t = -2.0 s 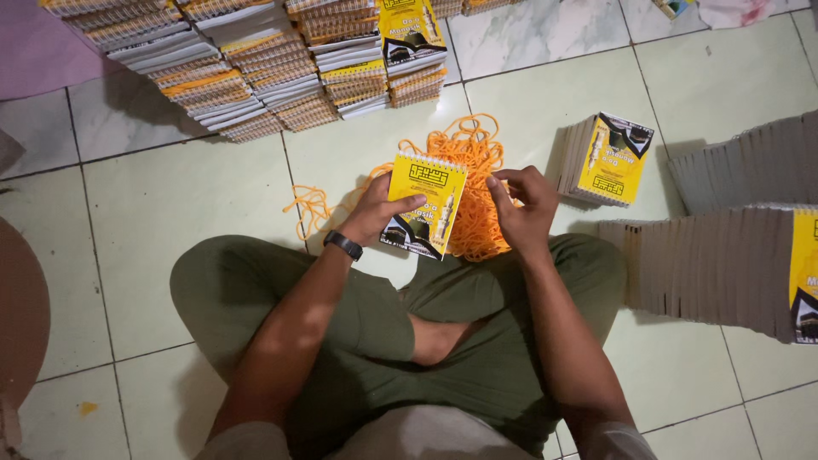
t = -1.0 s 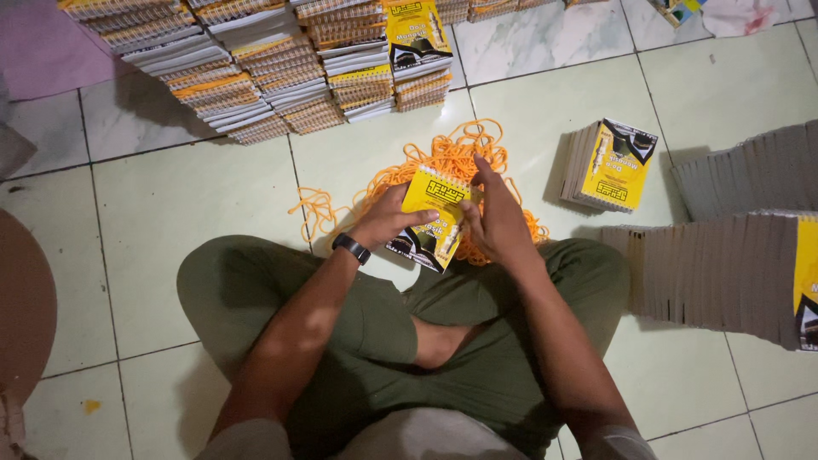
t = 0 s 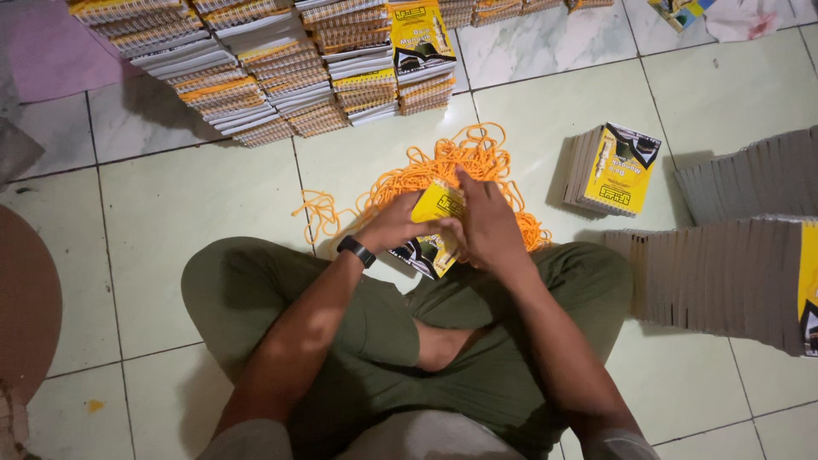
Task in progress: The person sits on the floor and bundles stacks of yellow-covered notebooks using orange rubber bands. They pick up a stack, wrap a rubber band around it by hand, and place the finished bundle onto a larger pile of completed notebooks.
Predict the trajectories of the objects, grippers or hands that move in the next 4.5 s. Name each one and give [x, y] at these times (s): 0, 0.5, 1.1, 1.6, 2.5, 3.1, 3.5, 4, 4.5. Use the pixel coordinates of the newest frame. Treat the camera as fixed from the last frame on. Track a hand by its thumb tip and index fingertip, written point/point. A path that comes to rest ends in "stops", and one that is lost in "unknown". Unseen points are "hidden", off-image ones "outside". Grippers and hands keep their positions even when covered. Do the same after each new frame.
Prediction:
yellow spiral notebook: [432, 230] [433, 229] [432, 230] [432, 228] [417, 230] [411, 227] stops
orange cord: hidden hidden hidden [438, 183] [379, 188] [443, 179] [429, 203] [416, 189] [380, 154]
left hand: [446, 225]/[445, 211] [441, 210]/[445, 189] [430, 211]/[435, 190] [432, 192]/[445, 169] [333, 149]/[333, 141] [332, 151]/[319, 134] [432, 192]/[417, 168] [410, 179]/[389, 158] [366, 148]/[341, 133]
right hand: [440, 225]/[465, 172] [455, 203]/[476, 162] [443, 208]/[478, 160] [456, 213]/[466, 171] [441, 231]/[434, 194] [573, 166]/[574, 152] [446, 197]/[436, 190] [430, 221]/[429, 212] [482, 220]/[488, 219]

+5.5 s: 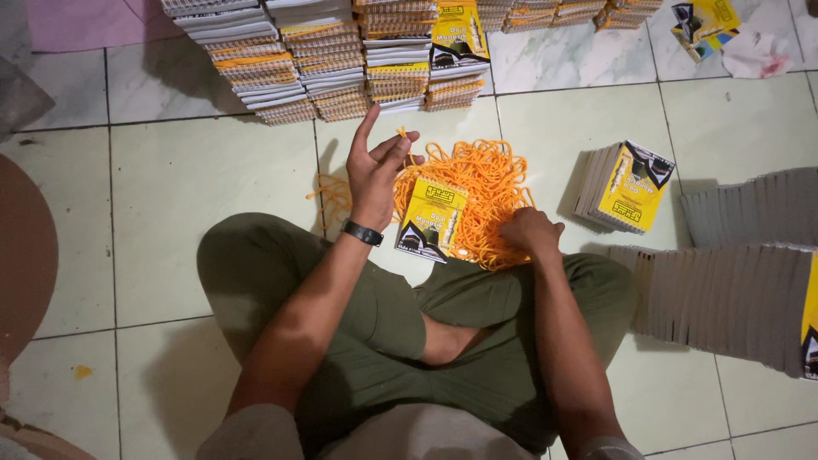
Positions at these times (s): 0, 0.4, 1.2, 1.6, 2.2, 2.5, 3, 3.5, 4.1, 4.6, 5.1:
orange cord: [408, 146] [448, 177] [472, 195] [463, 202] [464, 204] [465, 202] [470, 202] [465, 203] [475, 201] [466, 201] [464, 203]
left hand: [407, 142]/[374, 107] [440, 170]/[417, 120] [467, 202]/[463, 178] [461, 193]/[465, 195] [462, 208]/[462, 208] [461, 203]/[465, 199] [467, 203]/[472, 198] [459, 204]/[463, 199] [470, 205]/[468, 205] [463, 198]/[458, 200] [459, 202]/[455, 201]
right hand: [508, 230]/[513, 228] [520, 207]/[511, 182] [484, 197]/[485, 193] [464, 208]/[468, 201] [466, 201]/[466, 203] [472, 198]/[472, 198] [474, 201]/[477, 192] [464, 205]/[467, 199] [476, 199]/[472, 203] [466, 203]/[468, 199] [462, 202]/[465, 201]

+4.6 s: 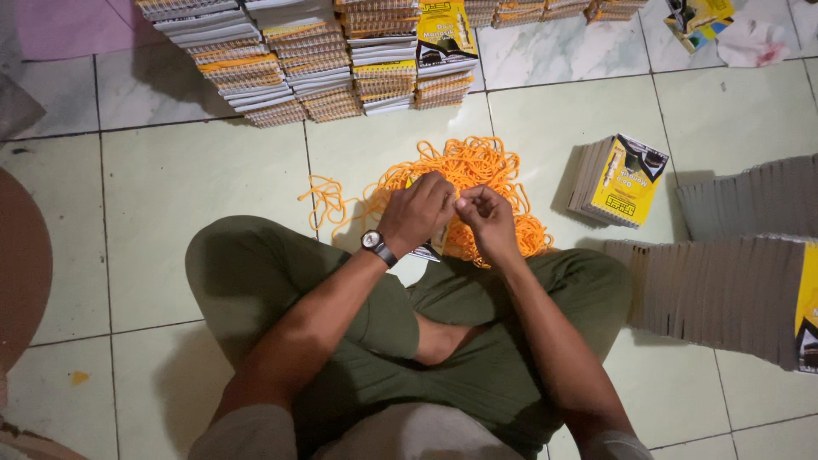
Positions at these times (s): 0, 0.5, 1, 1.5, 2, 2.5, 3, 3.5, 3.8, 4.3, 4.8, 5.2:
yellow spiral notebook: [426, 222] [426, 222] [426, 222] [426, 222] [426, 222] [427, 222] [426, 220] [388, 213] [443, 350] [393, 197] [442, 273] [438, 245]
orange cord: [456, 198] [454, 200] [457, 202] [458, 202] [460, 201] [456, 191] [512, 234] [535, 218] [498, 266] [425, 181] [463, 257] [442, 220]
left hand: [452, 196]/[447, 197] [449, 200]/[445, 198] [449, 197]/[444, 199] [453, 209]/[450, 204] [455, 213]/[448, 212] [427, 200]/[429, 162] [421, 191]/[412, 191] [372, 176]/[380, 165] [457, 309]/[480, 302] [369, 156]/[381, 158] [458, 264]/[457, 254] [449, 231]/[435, 235]
right hand: [457, 201]/[459, 196] [453, 200]/[456, 198] [460, 199]/[460, 203] [459, 194]/[459, 201] [461, 194]/[460, 203] [479, 178]/[467, 189] [675, 261]/[634, 257] [652, 216]/[630, 225] [514, 152]/[514, 167] [498, 164]/[483, 178] [453, 217]/[454, 218] [440, 225]/[443, 218]

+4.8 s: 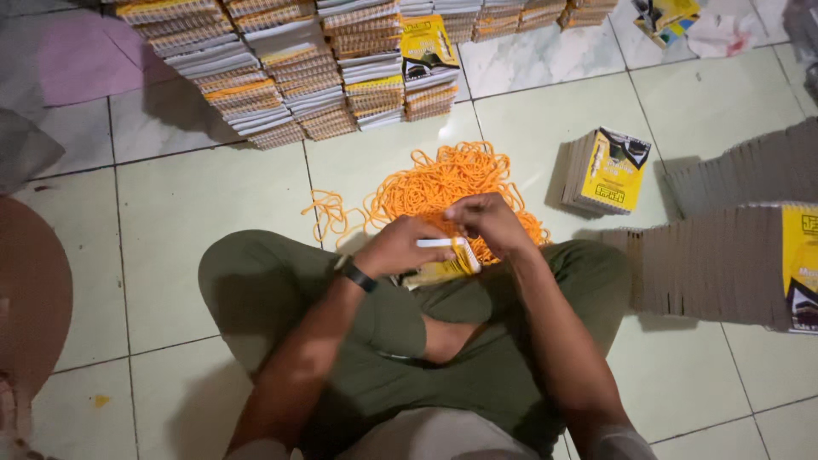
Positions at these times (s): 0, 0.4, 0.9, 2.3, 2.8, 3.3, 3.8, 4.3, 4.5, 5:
yellow spiral notebook: [438, 261] [434, 238] [423, 243] [427, 241] [430, 246] [437, 252] stops
orange cord: [460, 249] [437, 215] [434, 210] [435, 209] [434, 211] [439, 219] hidden hidden hidden [433, 224]
left hand: [454, 252]/[452, 245] [445, 225]/[432, 230] [427, 220]/[440, 201] [430, 205]/[431, 204] [422, 210]/[426, 206] [431, 222]/[431, 221] [423, 225]/[424, 215] [418, 236]/[423, 222] [425, 230]/[426, 228] [427, 236]/[427, 229]
right hand: [448, 212]/[448, 214] [435, 220]/[438, 213] [448, 208]/[447, 202] [445, 206]/[439, 207] [441, 207]/[438, 199] [442, 215]/[444, 206] [434, 231]/[423, 210] [436, 236]/[425, 207] [441, 231]/[434, 225] [442, 236]/[436, 221]

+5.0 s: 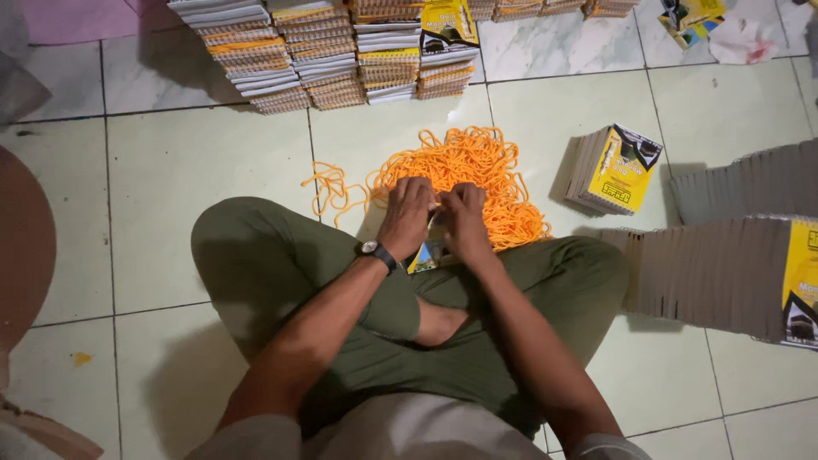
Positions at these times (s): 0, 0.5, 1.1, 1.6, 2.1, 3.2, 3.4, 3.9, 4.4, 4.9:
yellow spiral notebook: [432, 238] [431, 238] [430, 238] [429, 236] [430, 237] [432, 237] [430, 236] [430, 235] [436, 226] [436, 208]
orange cord: [435, 204] [440, 205] [440, 206] [440, 206] [436, 206] [439, 208] [436, 208] [436, 208] [435, 193] [419, 174]
left hand: [427, 216]/[428, 208] [434, 210]/[431, 211] [432, 212]/[429, 210] [432, 212]/[428, 208] [429, 212]/[430, 208] [439, 210]/[431, 211] [439, 210]/[438, 199] [433, 206]/[434, 194] [438, 194]/[438, 177] [419, 176]/[423, 163]
right hand: [443, 217]/[438, 202] [446, 212]/[447, 201] [444, 213]/[451, 213] [444, 211]/[450, 210] [445, 202]/[447, 200] [443, 215]/[443, 203] [447, 215]/[445, 205] [441, 212]/[447, 187] [458, 196]/[459, 182] [457, 192]/[461, 167]

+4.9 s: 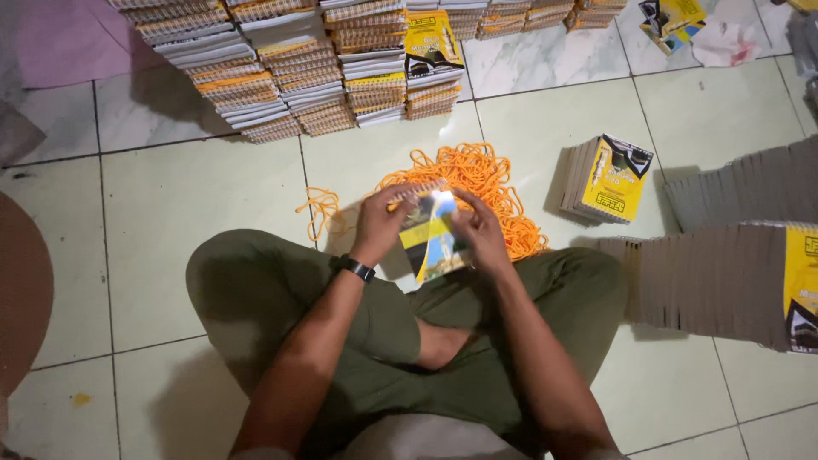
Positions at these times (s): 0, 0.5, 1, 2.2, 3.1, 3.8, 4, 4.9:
yellow spiral notebook: [431, 233] [482, 63] [431, 34] stops
yellow spiral notebook: [617, 178] [617, 178] [617, 178] [617, 178] [617, 178] [617, 178] [617, 178] [463, 205]
left hand: [412, 202]/[415, 189] [432, 195]/[417, 182] [444, 205]/[439, 191] [447, 212]/[444, 199] [449, 213]/[446, 200] [445, 214]/[443, 204] [444, 215]/[442, 205] [427, 213]/[448, 193]
right hand: [451, 216]/[454, 190] [488, 105]/[497, 79] [435, 55]/[420, 43] [430, 73]/[424, 46] [428, 70]/[428, 39] [442, 100]/[447, 47] [494, 149]/[511, 111] [498, 193]/[493, 210]

